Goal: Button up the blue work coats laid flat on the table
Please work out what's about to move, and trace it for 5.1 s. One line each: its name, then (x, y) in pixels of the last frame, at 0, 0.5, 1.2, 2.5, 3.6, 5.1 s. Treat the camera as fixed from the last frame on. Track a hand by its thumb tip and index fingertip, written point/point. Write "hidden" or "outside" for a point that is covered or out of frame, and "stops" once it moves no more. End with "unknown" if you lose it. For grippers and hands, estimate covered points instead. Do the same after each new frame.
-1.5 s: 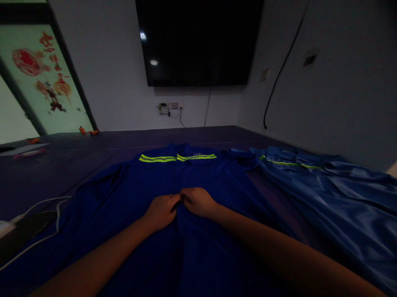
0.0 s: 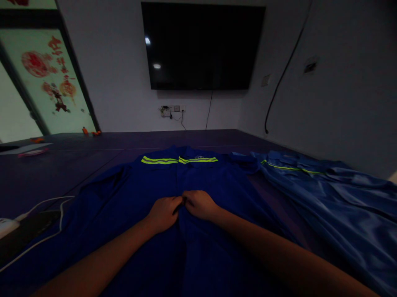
left hand: (179, 210)/(180, 211) (179, 210)/(180, 210) (177, 209)/(179, 212) (178, 208)/(177, 212) (177, 210)/(177, 214) (186, 264)/(177, 253)
right hand: (187, 203)/(183, 203) (188, 203)/(183, 203) (187, 204)/(182, 204) (187, 205)/(183, 204) (185, 205)/(181, 204) (179, 266)/(201, 261)

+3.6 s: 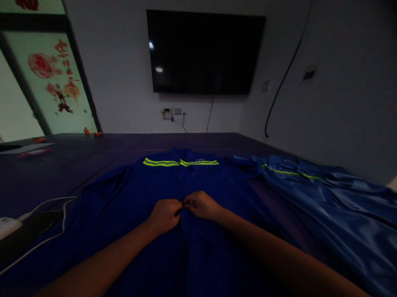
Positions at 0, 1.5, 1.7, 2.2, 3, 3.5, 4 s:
left hand: (179, 212)/(178, 217) (189, 267)/(179, 256) (185, 259)/(181, 256) (191, 250)/(186, 253) (183, 256)/(182, 252) (180, 253)/(182, 253) (181, 255)/(183, 255)
right hand: (187, 208)/(183, 207) (182, 269)/(203, 265) (180, 264)/(206, 264) (184, 268)/(195, 257) (193, 252)/(196, 253) (196, 257)/(197, 255) (189, 255)/(193, 253)

